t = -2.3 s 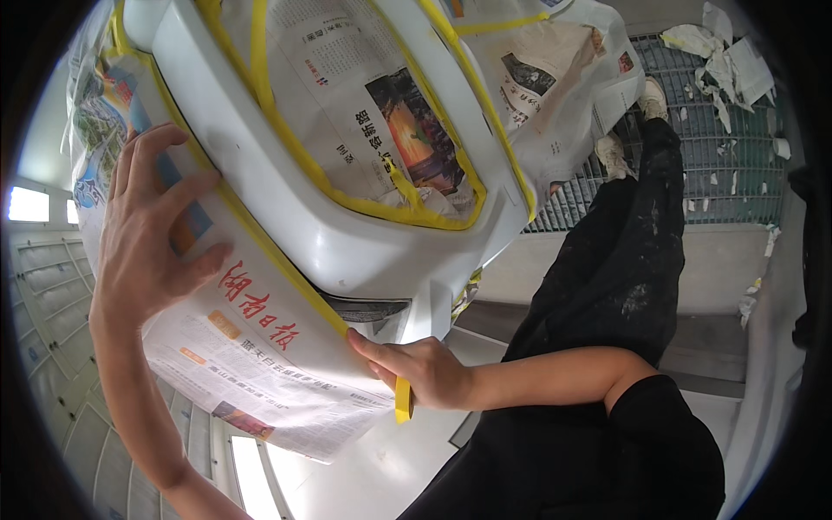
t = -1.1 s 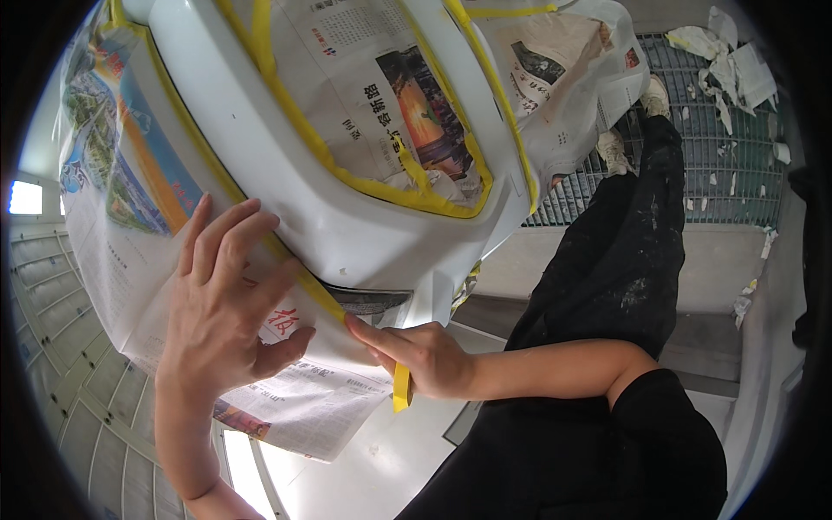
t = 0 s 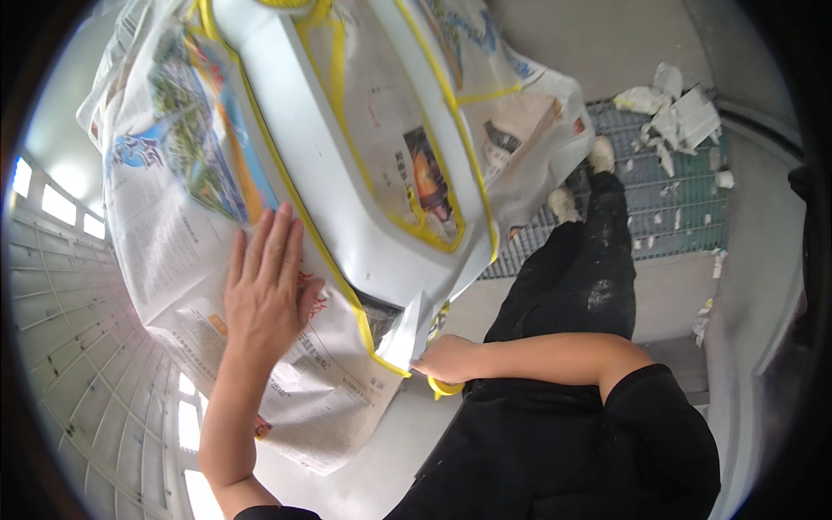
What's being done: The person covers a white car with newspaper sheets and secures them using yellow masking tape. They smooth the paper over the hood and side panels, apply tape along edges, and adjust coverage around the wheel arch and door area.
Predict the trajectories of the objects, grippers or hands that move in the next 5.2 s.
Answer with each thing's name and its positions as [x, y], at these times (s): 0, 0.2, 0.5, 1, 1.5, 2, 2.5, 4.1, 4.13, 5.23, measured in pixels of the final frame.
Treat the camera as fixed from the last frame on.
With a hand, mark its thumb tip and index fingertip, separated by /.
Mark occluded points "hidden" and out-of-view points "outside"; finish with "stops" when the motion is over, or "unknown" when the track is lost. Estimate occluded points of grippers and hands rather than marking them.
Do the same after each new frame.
yellow masking tape roll: [446, 385] [480, 333] [435, 191] [225, 42] outside [194, 27] [209, 19] [180, 9] [177, 13] outside
left hand: [315, 283]/[295, 220] [324, 275]/[300, 216] [324, 243]/[293, 186] [211, 136]/[166, 116] [201, 64]/[166, 74] [193, 34]/[205, 39] [202, 51]/[214, 53] [148, 73]/[148, 99] [142, 82]/[149, 98] [155, 182]/[161, 186]
right hand: [434, 368]/[407, 360] [471, 319]/[462, 315] [396, 164]/[379, 138] [203, 52]/[188, 44] outside [193, 21]/[172, 27] [209, 18]/[173, 32] [185, 17]/[171, 15] [184, 17]/[170, 14] outside/[161, 8]

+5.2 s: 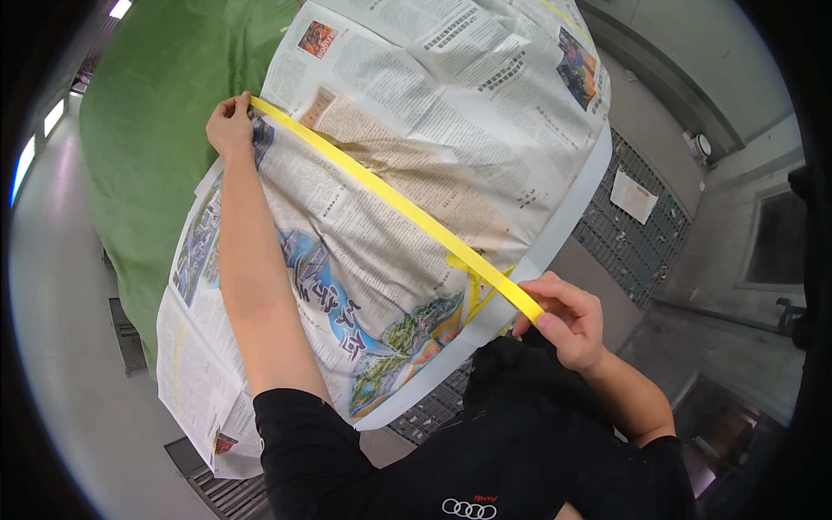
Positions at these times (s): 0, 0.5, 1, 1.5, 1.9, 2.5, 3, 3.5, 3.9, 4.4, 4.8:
yellow masking tape roll: [546, 318] [526, 286] [527, 308] [513, 297] [442, 449] [475, 403] [375, 449] [374, 487] [359, 481] [315, 465] [321, 473]
newspaper sheet with blue landscape picture: [306, 305] [306, 305] [306, 305] [306, 305] [306, 305] [306, 305] [306, 305] [306, 300] [298, 301] [341, 294] [314, 228]
left hand: [246, 93]/[244, 100] [289, 108]/[268, 102] [333, 137]/[275, 104] [442, 221]/[380, 155] [457, 244]/[382, 161] [431, 407]/[432, 393] [317, 438]/[313, 439] [159, 361]/[160, 359] [123, 334]/[121, 336] [156, 260]/[152, 260] [145, 242]/[137, 238]
right hand: [538, 322]/[521, 286] [538, 286]/[519, 261] [522, 278]/[506, 283] [506, 268]/[490, 279] [455, 458]/[454, 450] [484, 423]/[473, 418] [371, 453]/[373, 452] [374, 490]/[377, 492] [357, 484]/[362, 484] [309, 466]/[314, 465] [312, 477]/[318, 460]

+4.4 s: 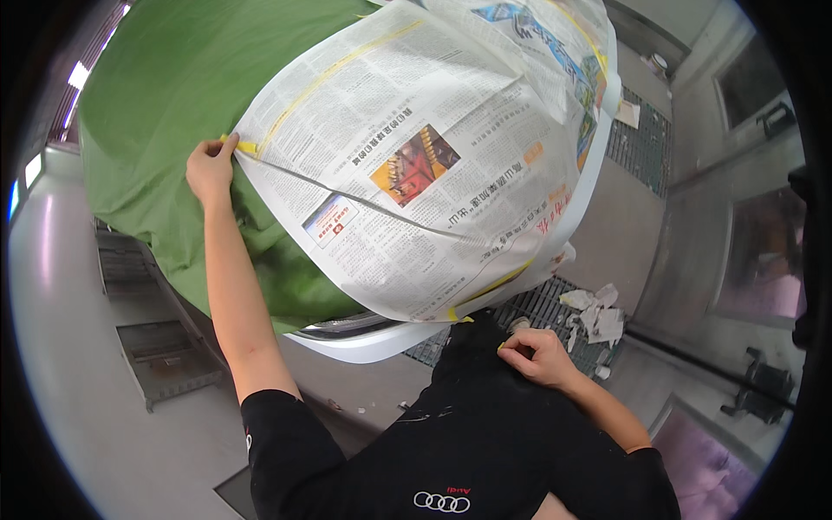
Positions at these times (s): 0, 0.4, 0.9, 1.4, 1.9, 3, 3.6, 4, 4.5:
yellow masking tape roll: [508, 348] [512, 368] [531, 355] [516, 320] [462, 318] [461, 326] [471, 335] [459, 323] [458, 323]
newspaper sheet with blue landscape picture: [474, 136] [411, 123] [563, 189] stops
left hand: [232, 136]/[217, 151] [202, 143]/[184, 152] [431, 326]/[425, 313] [511, 301]/[507, 296] [544, 195]/[541, 190] [533, 230]/[535, 233] [533, 237]/[535, 240] [531, 239]/[532, 242] [502, 263]/[507, 260]
right hand: [501, 355]/[505, 353] [504, 378]/[502, 348] [522, 368]/[532, 338] [514, 342]/[527, 320] [468, 316]/[468, 295] [459, 317]/[466, 300] [467, 329]/[478, 311] [460, 308]/[462, 293] [459, 308]/[460, 292]

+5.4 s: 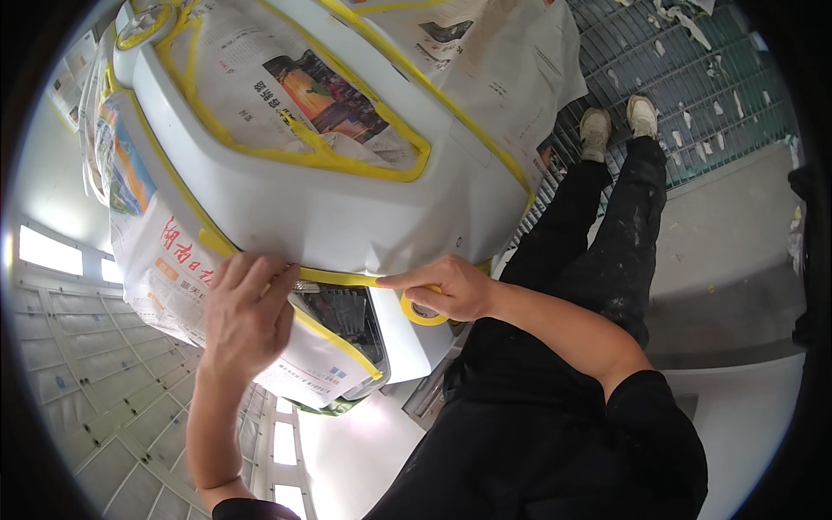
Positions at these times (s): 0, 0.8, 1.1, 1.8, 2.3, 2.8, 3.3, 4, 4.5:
yellow masking tape roll: [425, 303] [424, 301] [425, 300] [418, 302] [417, 288] [413, 299] [384, 327] [338, 421] [631, 260]
left hand: [276, 297]/[289, 267] [302, 309]/[312, 273] [326, 318]/[340, 277] [313, 295]/[326, 262] [333, 305]/[356, 276] [354, 282]/[355, 277] [346, 278]/[358, 272] [351, 307]/[366, 290] [309, 298]/[306, 273]
right hand: [411, 295]/[381, 284] [408, 290]/[381, 283] [409, 290]/[383, 281] [413, 303]/[386, 271] [412, 278]/[399, 260] [407, 290]/[393, 273] [380, 315]/[365, 294] [364, 425]/[366, 418] [623, 273]/[620, 243]

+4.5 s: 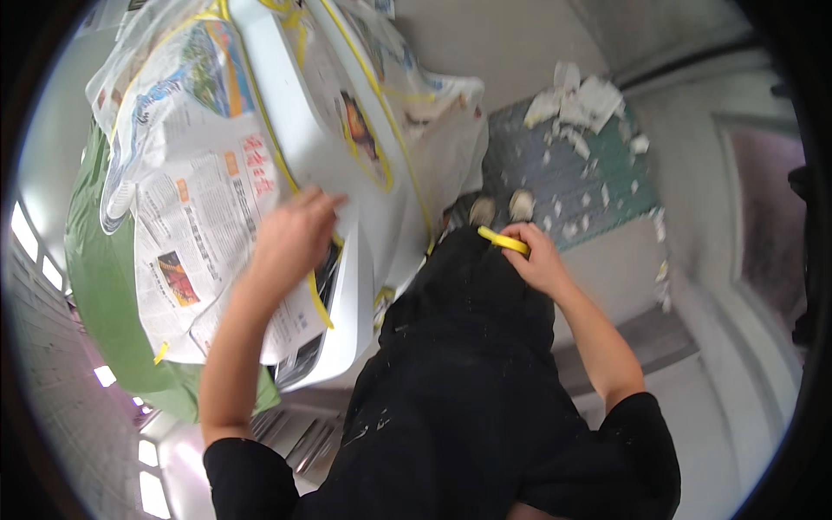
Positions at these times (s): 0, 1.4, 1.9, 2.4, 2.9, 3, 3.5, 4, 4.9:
yellow masking tape roll: [508, 242] outside outside outside [149, 13] [149, 13] [148, 17] [146, 18] [125, 8]
left hand: [332, 224]/[342, 205] outside outside outside [133, 38]/[134, 39] [124, 42]/[125, 43] unknown
right hand: [504, 249]/[501, 233] outside outside outside [143, 18]/[145, 13] [144, 18]/[147, 12] [144, 21]/[146, 19] [140, 23]/[144, 23] [120, 17]/[119, 18]

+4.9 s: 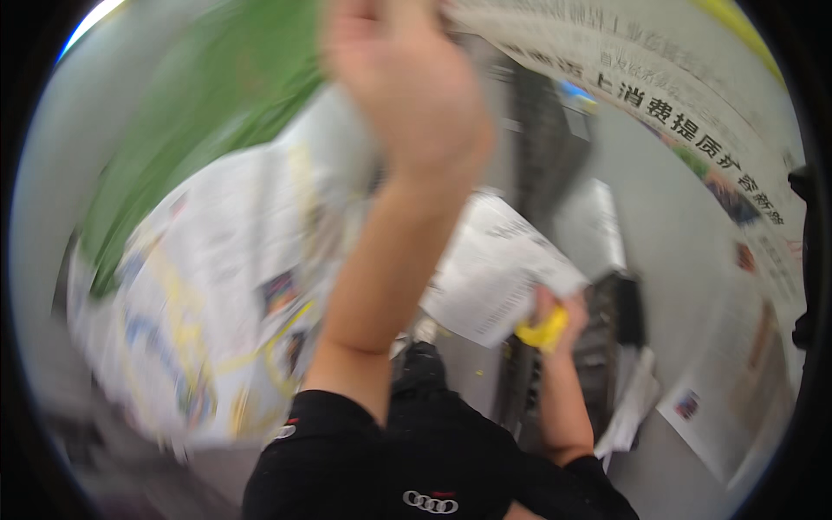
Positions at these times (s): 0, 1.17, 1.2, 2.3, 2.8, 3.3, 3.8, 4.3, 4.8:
yellow masking tape roll: [542, 326] outside outside [120, 404] [87, 338] [65, 309] [55, 302] [48, 306] [61, 302]
small folded newspaper: [497, 269] outside outside [120, 422] [87, 359] [63, 331] [48, 318] [47, 316] [56, 317]
large newspaper sheet with yellow taped edge: [709, 208] outside outside [162, 512] [122, 454] [106, 428] [98, 395] [93, 362] [93, 354]
right hand: [539, 287]/[542, 283] outside outside [117, 402]/[119, 402] [85, 339]/[88, 339] [63, 313]/[64, 312] [50, 305]/[52, 308] [44, 310]/[46, 312] [58, 305]/[60, 306]

